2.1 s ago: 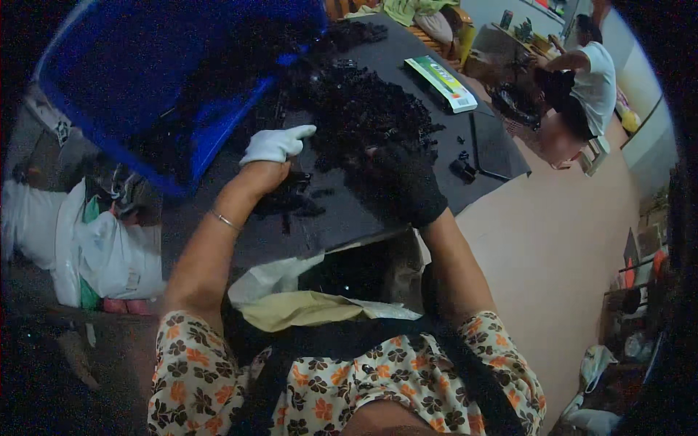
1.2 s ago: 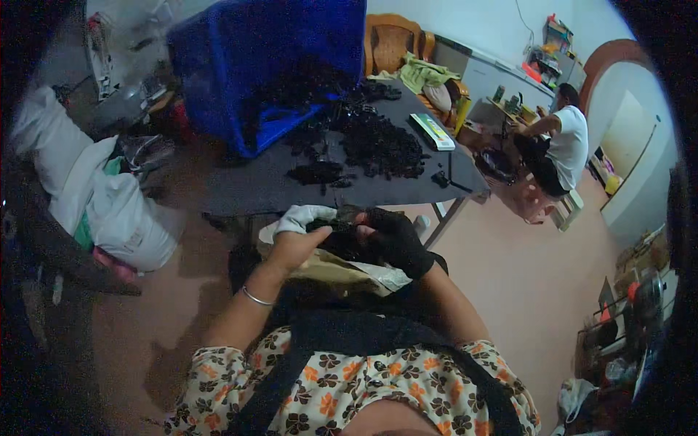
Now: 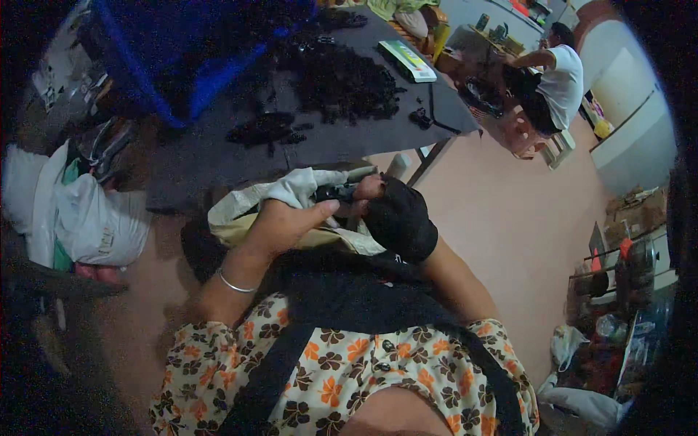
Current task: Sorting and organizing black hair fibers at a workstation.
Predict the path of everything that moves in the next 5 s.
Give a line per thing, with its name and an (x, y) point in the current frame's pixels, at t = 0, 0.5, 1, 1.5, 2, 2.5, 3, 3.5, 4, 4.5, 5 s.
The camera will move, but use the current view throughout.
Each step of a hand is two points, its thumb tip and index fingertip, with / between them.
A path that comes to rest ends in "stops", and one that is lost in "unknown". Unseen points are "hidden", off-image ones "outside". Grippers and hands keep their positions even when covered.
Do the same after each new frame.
black plastic hair clip: (337, 193) (314, 179) (284, 190) (306, 210) hidden hidden hidden hidden hidden hidden hidden
black plastic hair clip: hidden hidden hidden (274, 141) (271, 137) (273, 139) (271, 170) (273, 174) (276, 189) (290, 194) hidden
black plastic hair clip: hidden hidden hidden hidden hidden hidden (270, 132) (270, 132) (270, 132) (270, 132) (285, 125)
left hand: (333, 207)/(340, 179) (297, 181)/(301, 158) (284, 202)/(285, 185) (288, 220)/(291, 203) (251, 144)/(257, 128) (240, 134)/(242, 120) (265, 164)/(275, 155) (268, 182)/(277, 163) (276, 190)/(282, 175) (268, 182)/(280, 167) (275, 143)/(272, 137)
right hand: (364, 212)/(361, 210) (321, 195)/(331, 179) (291, 198)/(289, 185) (309, 223)/(311, 203) (319, 155)/(317, 140) (322, 147)/(318, 140) (291, 178)/(286, 165) (299, 202)/(298, 179) (302, 209)/(296, 188) (309, 195)/(309, 182) (300, 164)/(293, 157)

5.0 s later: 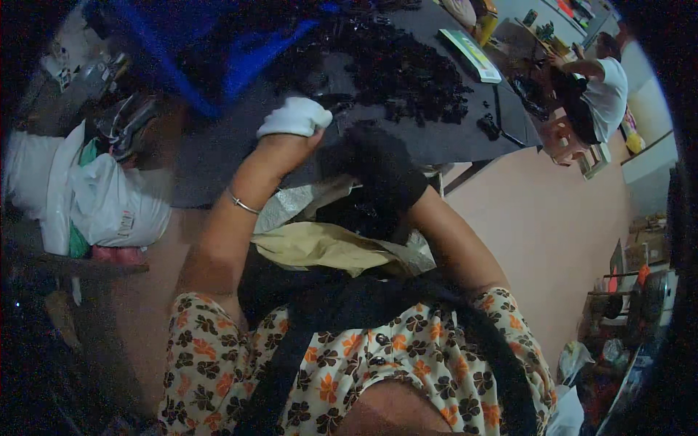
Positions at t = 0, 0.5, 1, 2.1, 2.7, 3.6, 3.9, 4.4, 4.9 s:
black plastic hair clip: (334, 112) (338, 165) (339, 174) hidden hidden hidden hidden hidden hidden
black plastic hair clip: hidden (316, 112) (316, 112) (319, 103) (330, 155) (345, 146) (349, 168) hidden hidden
left hand: (318, 130)/(315, 122) (318, 151)/(333, 139) (335, 168)/(343, 158) (301, 110)/(305, 98) (318, 163)/(327, 138) (342, 187)/(353, 167) (323, 181)/(328, 160) (323, 136)/(326, 113) (314, 109)/(314, 102)
right hand: (347, 157)/(340, 149) (364, 179)/(362, 167) (366, 196)/(361, 182) (356, 142)/(356, 127) (355, 185)/(351, 171) (344, 175)/(348, 164) (345, 178)/(353, 153) (369, 157)/(373, 143) (359, 148)/(357, 134)

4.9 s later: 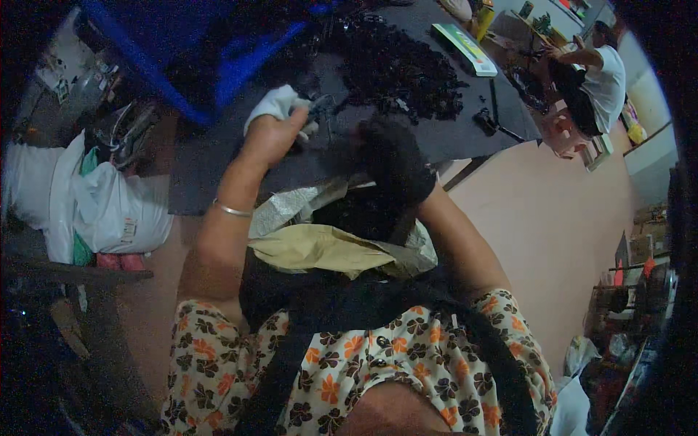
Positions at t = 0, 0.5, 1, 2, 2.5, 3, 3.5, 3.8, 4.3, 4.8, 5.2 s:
black plastic hair clip: (317, 108) (322, 154) (341, 159) (337, 186) hidden hidden hidden hidden hidden hidden hidden
black plastic hair clip: hidden hidden hidden hidden (310, 89) (307, 123) (312, 147) (314, 155) (330, 181) hidden hidden
black plastic hair clip: hidden hidden hidden hidden hidden hidden hidden hidden hidden (286, 83) (302, 123)
small black plastic clip piece: (361, 129) (343, 147) hidden hidden hidden hidden hidden hidden hidden hidden hidden
small black plastic clip piece: (297, 144) (297, 144) (297, 144) (297, 144) (312, 134) (327, 125) hidden hidden hidden hidden hidden
left hand: (307, 109)/(308, 103) (303, 144)/(321, 139) (326, 169)/(336, 153) (321, 191)/(329, 170) (293, 86)/(303, 77) (298, 131)/(297, 115) (307, 161)/(310, 133) (313, 162)/(315, 139) (310, 165)/(315, 140) (276, 97)/(277, 89) (289, 122)/(298, 107)
right hand: (354, 148)/(351, 133) (353, 173)/(348, 163) (348, 175)/(357, 167) (337, 197)/(345, 170) (314, 145)/(318, 135) (330, 133)/(332, 123) (337, 153)/(338, 141) (333, 161)/(334, 144) (346, 189)/(349, 168) (303, 164)/(304, 154) (338, 154)/(330, 137)

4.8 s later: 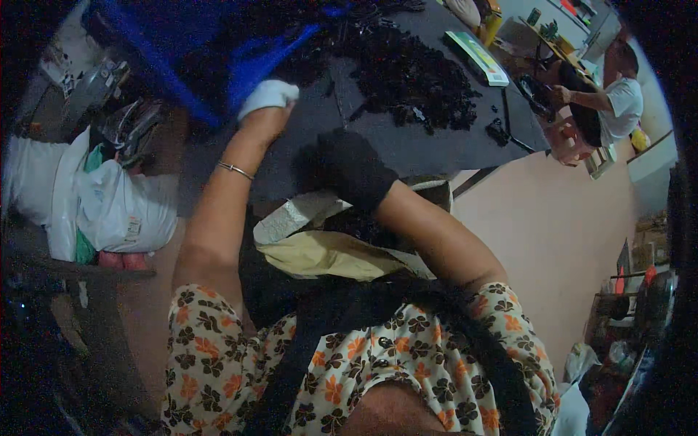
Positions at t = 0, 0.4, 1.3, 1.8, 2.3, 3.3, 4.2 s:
black plastic hair clip: (297, 87) (316, 131) (329, 163) (343, 140) (344, 176) hidden hidden
black plastic hair clip: hidden hidden hidden hidden hidden (326, 92) (345, 153)
left hand: (287, 100)/(288, 93) (302, 128)/(312, 113) (325, 174)/(329, 148) (340, 184)/(348, 165) (328, 185)/(334, 167) (313, 98)/(320, 86) (330, 138)/(348, 135)
right hand: (314, 171)/(315, 161) (352, 163)/(345, 146) (356, 185)/(353, 180) (352, 164)/(351, 157) (349, 197)/(351, 170) (352, 144)/(363, 132) (371, 167)/(367, 160)

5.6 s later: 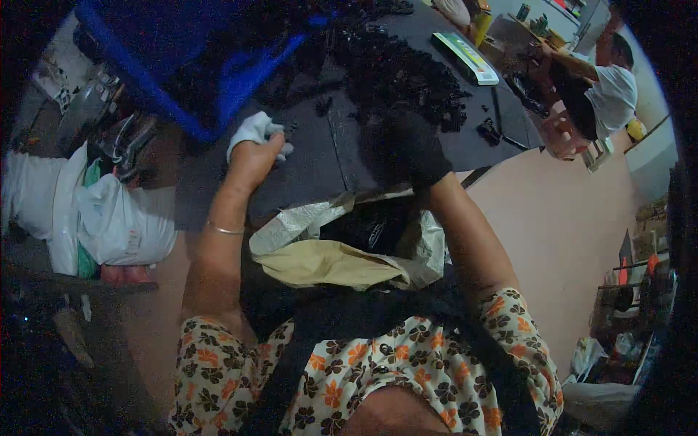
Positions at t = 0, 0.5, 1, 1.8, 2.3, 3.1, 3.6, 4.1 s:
black plastic hair clip: (282, 131) (311, 142) (314, 162) (319, 185) (343, 197) hidden hidden hidden
black plastic hair clip: hidden hidden hidden hidden hidden (321, 102) (327, 160) (330, 172)
left hand: (281, 129)/(281, 123) (290, 149)/(303, 133) (317, 171)/(318, 147) (318, 188)/(314, 171) (333, 206)/(337, 189) (308, 104)/(312, 91) (317, 163)/(317, 138) (330, 184)/(333, 162)
right hand: (377, 132)/(372, 127) (382, 132)/(376, 117) (369, 150)/(363, 140) (351, 200)/(341, 185) (352, 210)/(362, 185) (386, 132)/(381, 132) (364, 174)/(353, 155) (360, 182)/(353, 172)

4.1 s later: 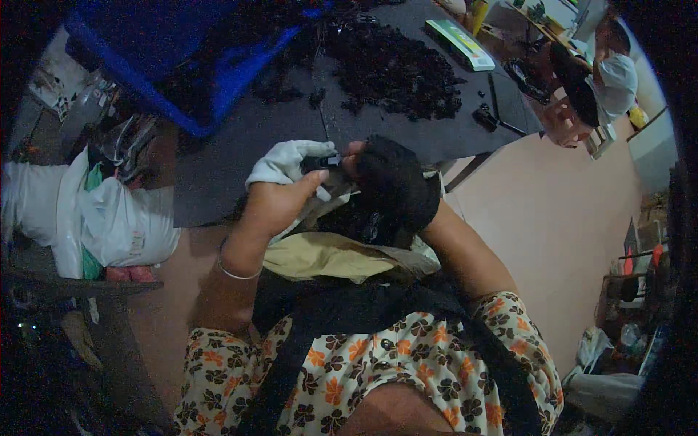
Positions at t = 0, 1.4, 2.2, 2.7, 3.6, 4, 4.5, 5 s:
black plastic hair clip: (324, 162) (337, 191) hidden hidden hidden hidden hidden hidden
black plastic hair clip: (280, 95) (280, 95) (267, 115) (312, 152) (320, 177) hidden hidden hidden
black plastic hair clip: hidden hidden hidden hidden hidden hidden (266, 85) (315, 134)
left hand: (325, 175)/(326, 152) (327, 192)/(333, 172) (270, 118)/(268, 115) (296, 149)/(308, 135) (321, 181)/(320, 163) (311, 166)/(311, 144) (263, 96)/(261, 88) (285, 138)/(296, 128)
right hand: (354, 172)/(347, 162) (357, 194)/(359, 170) (358, 121)/(362, 103) (342, 164)/(336, 147) (337, 185)/(339, 163) (358, 192)/(358, 172) (345, 130)/(346, 119) (343, 160)/(339, 150)

